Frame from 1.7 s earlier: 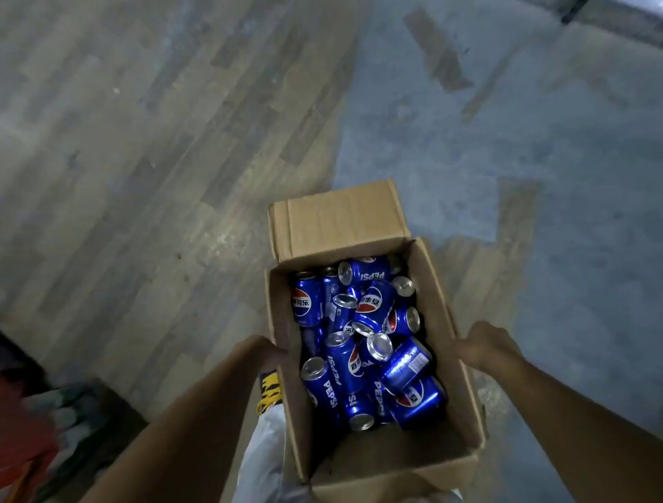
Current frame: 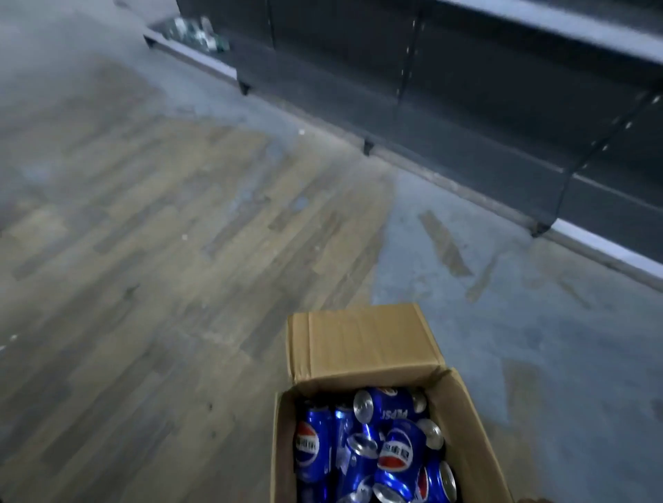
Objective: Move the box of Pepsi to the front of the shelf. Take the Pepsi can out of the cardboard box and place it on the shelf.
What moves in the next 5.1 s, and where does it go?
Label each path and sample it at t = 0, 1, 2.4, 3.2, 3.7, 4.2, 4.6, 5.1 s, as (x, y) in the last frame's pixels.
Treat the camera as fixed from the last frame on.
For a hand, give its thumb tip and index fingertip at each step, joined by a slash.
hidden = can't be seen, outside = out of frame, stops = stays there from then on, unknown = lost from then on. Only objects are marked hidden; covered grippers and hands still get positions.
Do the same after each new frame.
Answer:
blue Pepsi can: (399, 459) (399, 459) (399, 459) (399, 459) (399, 459) (399, 459) (399, 459) (304, 117)

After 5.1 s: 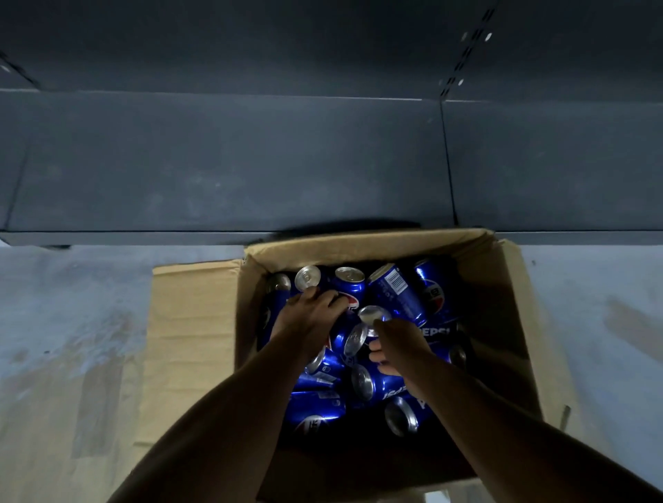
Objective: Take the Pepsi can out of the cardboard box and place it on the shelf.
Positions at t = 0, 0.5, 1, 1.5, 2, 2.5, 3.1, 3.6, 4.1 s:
blue Pepsi can: (342, 330) (348, 269) hidden hidden hidden hidden hidden hidden hidden
left hand: (332, 324)/(347, 294) (460, 335)/(356, 248) unknown
right hand: (373, 320)/(369, 329) (461, 231)/(421, 263) unknown

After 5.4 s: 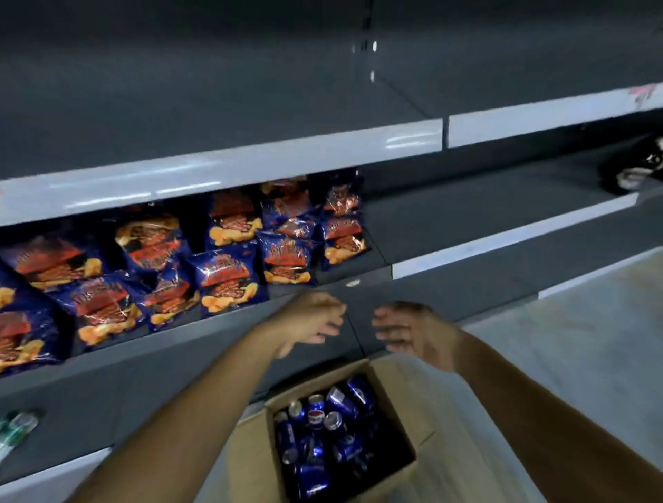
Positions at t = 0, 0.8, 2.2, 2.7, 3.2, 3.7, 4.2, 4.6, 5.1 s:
blue Pepsi can: (349, 447) (349, 447) (354, 442) (356, 423) (351, 391) (329, 327) (288, 208) (184, 91) outside
left hand: (345, 305)/(346, 311) (290, 475)/(289, 481) (303, 453)/(307, 455) (302, 434)/(305, 437) (326, 413)/(321, 371) (340, 362)/(329, 299) (310, 263)/(300, 184) (220, 149)/(161, 24) (68, 92)/outside
right hand: (387, 311)/(375, 314) (355, 445)/(356, 448) (345, 440)/(361, 459) (349, 435)/(361, 428) (350, 411)/(354, 376) (318, 347)/(323, 300) (270, 215)/(282, 150) (151, 43)/outside outside

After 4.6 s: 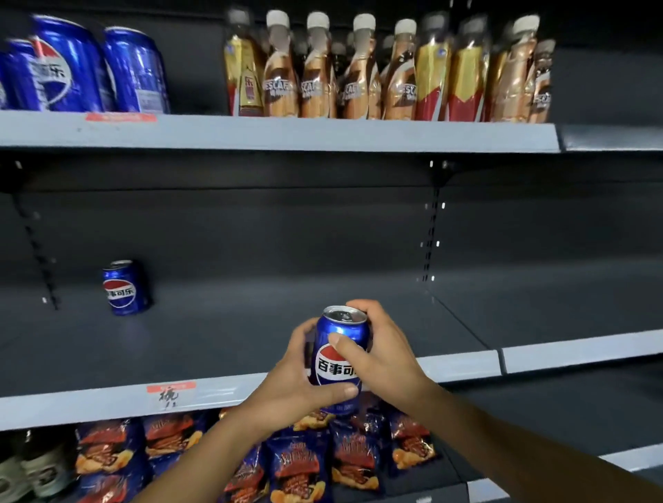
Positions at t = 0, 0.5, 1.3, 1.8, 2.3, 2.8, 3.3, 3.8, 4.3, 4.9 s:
blue Pepsi can: (340, 358) (256, 315) (169, 298) (156, 293) (158, 288) (160, 290) (161, 287) stops
left hand: (352, 390)/(330, 318) (272, 344)/(252, 309) (178, 322)/(170, 304) (168, 309)/(156, 294) (167, 304)/(149, 294) (126, 305)/(108, 297) (131, 303)/(113, 293) (137, 301)/(113, 294) (134, 302)/(112, 292) (133, 312)/(102, 296)
right hand: (331, 337)/(341, 306) (248, 303)/(263, 265) (155, 306)/(185, 289) (171, 306)/(192, 293) (169, 302)/(186, 289) (163, 302)/(180, 284) (163, 298)/(181, 281) (161, 297)/(180, 280) (161, 297)/(179, 279) (166, 299)/(190, 283)

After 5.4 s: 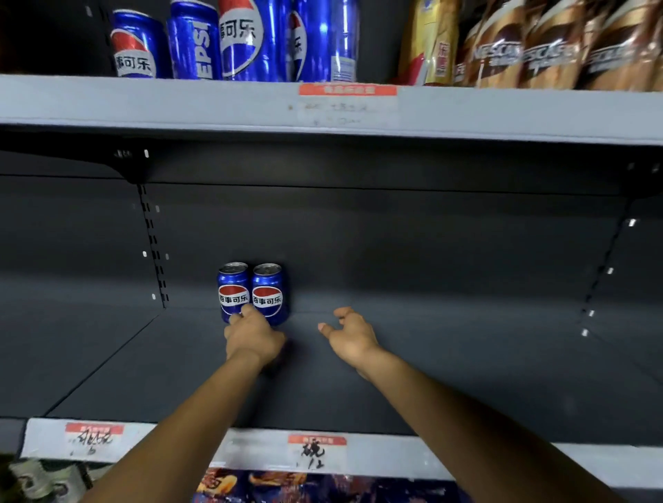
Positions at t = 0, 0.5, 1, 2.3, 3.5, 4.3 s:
left hand: (280, 333)/(250, 312) (451, 375)/(415, 342) (651, 486)/(619, 465) outside outside outside
right hand: (321, 321)/(337, 309) (451, 362)/(454, 359) outside outside outside outside

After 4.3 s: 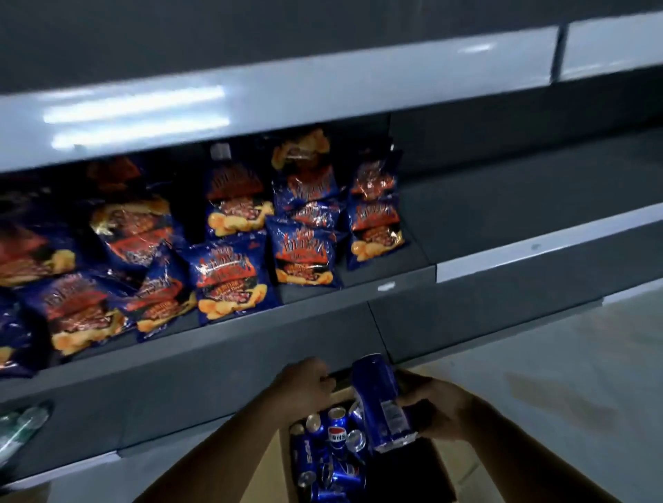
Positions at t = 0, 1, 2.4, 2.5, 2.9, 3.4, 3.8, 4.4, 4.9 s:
blue Pepsi can: (382, 402) hidden outside outside outside outside outside outside outside
left hand: (330, 377)/(326, 391) outside outside outside outside outside outside outside outside

